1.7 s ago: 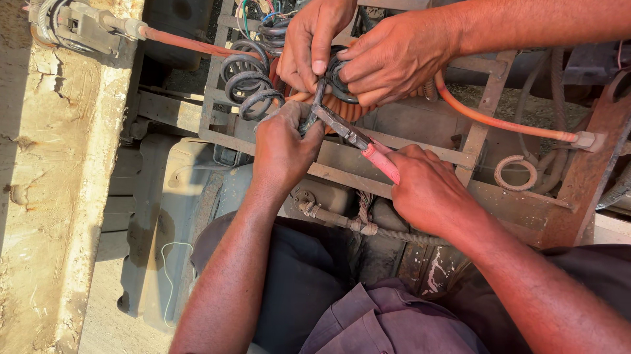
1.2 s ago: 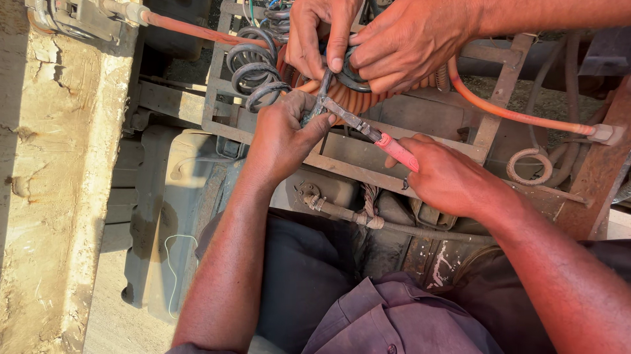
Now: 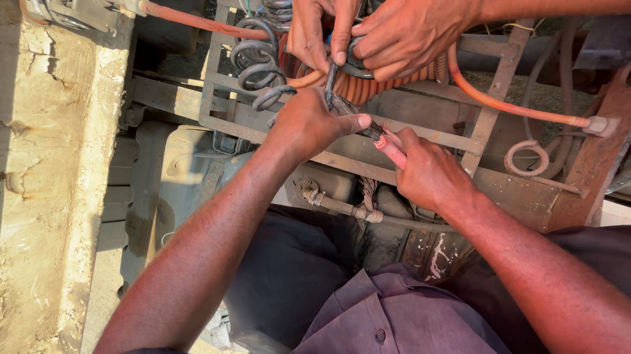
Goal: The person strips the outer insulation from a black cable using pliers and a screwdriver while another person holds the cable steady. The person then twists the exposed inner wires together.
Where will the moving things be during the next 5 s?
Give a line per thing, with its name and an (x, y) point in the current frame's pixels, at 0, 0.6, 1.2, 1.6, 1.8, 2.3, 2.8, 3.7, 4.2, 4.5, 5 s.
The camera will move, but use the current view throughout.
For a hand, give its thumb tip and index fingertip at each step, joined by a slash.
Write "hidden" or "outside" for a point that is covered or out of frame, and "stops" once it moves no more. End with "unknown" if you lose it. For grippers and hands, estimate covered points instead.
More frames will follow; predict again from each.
pink-handled pliers: (380, 137) (365, 167) (377, 164) (385, 142) (387, 141) (388, 139) (389, 137) (369, 139) (313, 171) (379, 144) (378, 111)
black coiled cable: (278, 67) (293, 66) (295, 61) (301, 59) (294, 58) (295, 63) (287, 59) (327, 54) (325, 19) (301, 31) (295, 32)
left hand: (368, 119)/(348, 111) (366, 128)/(356, 101) (340, 106)/(343, 101) (343, 107)/(340, 78) (339, 105)/(336, 74) (346, 119)/(343, 98) (377, 117)/(351, 120) (389, 103)/(364, 96) (389, 40)/(369, 19) (323, 52)/(333, 44) (331, 53)/(342, 39)
right hand: (401, 159)/(407, 144) (364, 195)/(359, 212) (386, 218)/(378, 217) (410, 182)/(393, 153) (420, 176)/(400, 148) (426, 161)/(415, 145) (413, 160)/(416, 143) (362, 164)/(359, 170) (323, 206)/(328, 194) (387, 192)/(381, 190) (384, 138)/(368, 123)

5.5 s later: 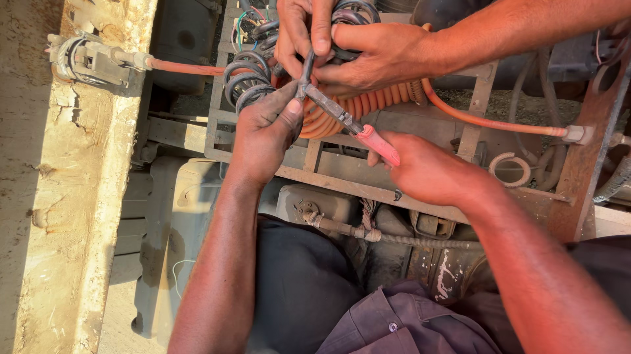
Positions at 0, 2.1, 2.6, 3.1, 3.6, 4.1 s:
pink-handled pliers: (360, 130) (348, 267) (381, 165) (353, 133) (350, 131) (368, 121)
right hand: (389, 162)/(369, 157) (351, 298)/(349, 279) (379, 212)/(375, 202) (378, 175)/(365, 155) (377, 167)/(358, 155) (404, 135)/(382, 125)

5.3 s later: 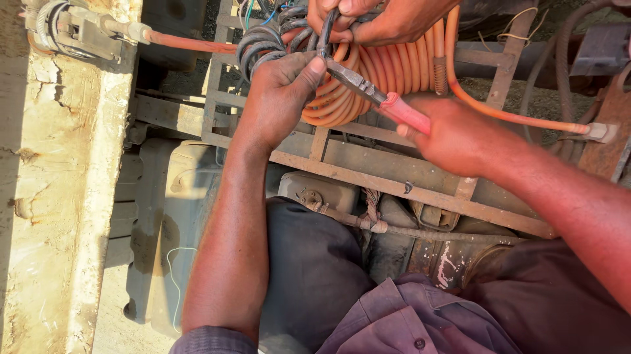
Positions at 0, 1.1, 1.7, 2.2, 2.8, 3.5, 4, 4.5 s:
pink-handled pliers: (385, 101) (370, 123) (417, 196) (427, 118) (408, 141) (306, 164) (288, 129) (295, 137)
black coiled cable: (276, 45) (282, 66) (262, 58) (275, 57) (273, 68) (286, 40) (287, 51) (284, 59)
left hand: (318, 62)/(322, 74) (375, 88)/(364, 89) (341, 11)/outside (341, 67)/(349, 62) (358, 110)/(330, 84) (320, 236)/(324, 177) (271, 190)/(282, 135) (276, 191)/(280, 125)
right hand: (400, 130)/(395, 116) (368, 175)/(374, 160) (377, 251)/(384, 246) (428, 202)/(412, 161) (403, 199)/(393, 168) (356, 47)/(343, 44) (352, 116)/(351, 60) (356, 125)/(350, 67)

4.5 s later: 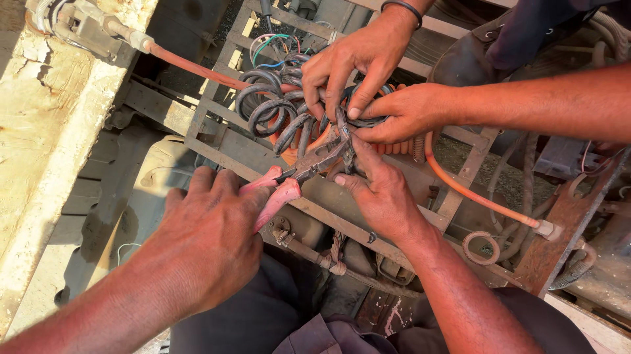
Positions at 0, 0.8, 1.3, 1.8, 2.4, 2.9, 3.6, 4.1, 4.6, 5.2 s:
pink-handled pliers: (282, 182) (295, 199) (295, 223) (296, 196) (307, 210) (298, 216) (291, 208) (294, 209) (305, 213) (309, 205)
black coiled cable: (291, 106) (289, 114) (291, 115) (291, 116) (291, 115) (286, 120) (289, 119) (285, 118) (291, 118) (298, 112)
left hand: (250, 230)/(271, 167) (262, 251)/(274, 220) (272, 288)/(283, 233) (261, 251)/(278, 201) (285, 262)/(301, 241) (275, 276)/(296, 221) (259, 269)/(280, 213) (265, 264)/(283, 228) (278, 263)/(299, 246) (294, 260)/(293, 213)
right hand: (341, 181)/(349, 129) (341, 176)/(343, 131) (358, 164)/(351, 132) (345, 175)/(343, 132) (356, 170)/(350, 133) (355, 169)/(351, 128) (343, 177)/(341, 133) (345, 177)/(340, 133) (355, 174)/(344, 135) (359, 168)/(353, 127)

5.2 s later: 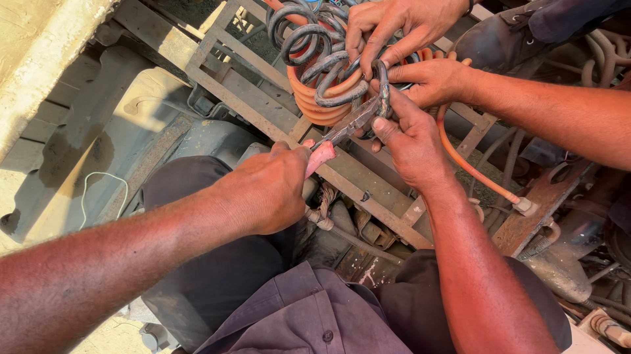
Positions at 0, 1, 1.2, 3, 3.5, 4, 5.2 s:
pink-handled pliers: (319, 149) (353, 136) (362, 143) hidden hidden hidden hidden
black coiled cable: (325, 51) (337, 53) (336, 51) (343, 14) (343, 14) (343, 14) (343, 32)
green-handled screwdriver: hidden hidden hidden (235, 163) (185, 212) (84, 259) (523, 153)
left hand: (296, 202)/(299, 158) (319, 179)/(325, 179) (339, 179)/(339, 175) (211, 152)/(210, 156) (189, 202)/(188, 204) (91, 193)/(108, 194) (402, 104)/(411, 89)
right hand: (373, 122)/(373, 81) (402, 104)/(396, 84) (407, 104)/(405, 83) unknown

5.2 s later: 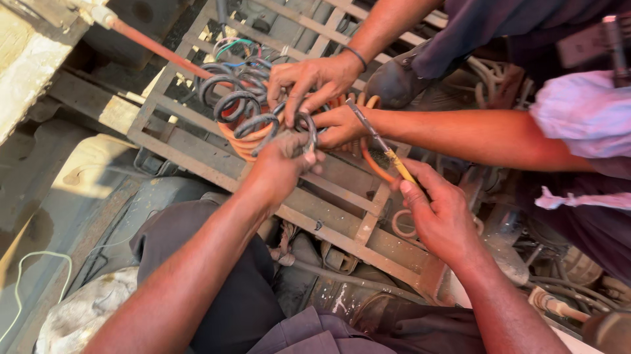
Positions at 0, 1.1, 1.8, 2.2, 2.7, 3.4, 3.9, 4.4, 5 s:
black coiled cable: (251, 103) (243, 114) (252, 114) (255, 113) (257, 115) (256, 120) (253, 125) (253, 108) (249, 107)
green-handled screwdriver: (406, 175) (355, 220) (369, 255) (368, 237) (400, 239) (398, 233) (398, 248) (337, 192) (325, 172)
left hand: (313, 151)/(319, 138) (319, 182)/(296, 165) (318, 173)/(306, 146) (322, 183)/(312, 152) (316, 168)/(311, 156) (311, 172)/(305, 163) (302, 162)/(299, 172) (291, 149)/(298, 168) (285, 150)/(282, 165)
right hand: (399, 182)/(395, 160) (335, 207)/(322, 207) (351, 228)/(345, 218) (346, 216)/(342, 199) (352, 201)/(350, 181) (346, 199)/(344, 184) (338, 202)/(339, 186) (309, 165)/(309, 161) (300, 157)/(295, 157)

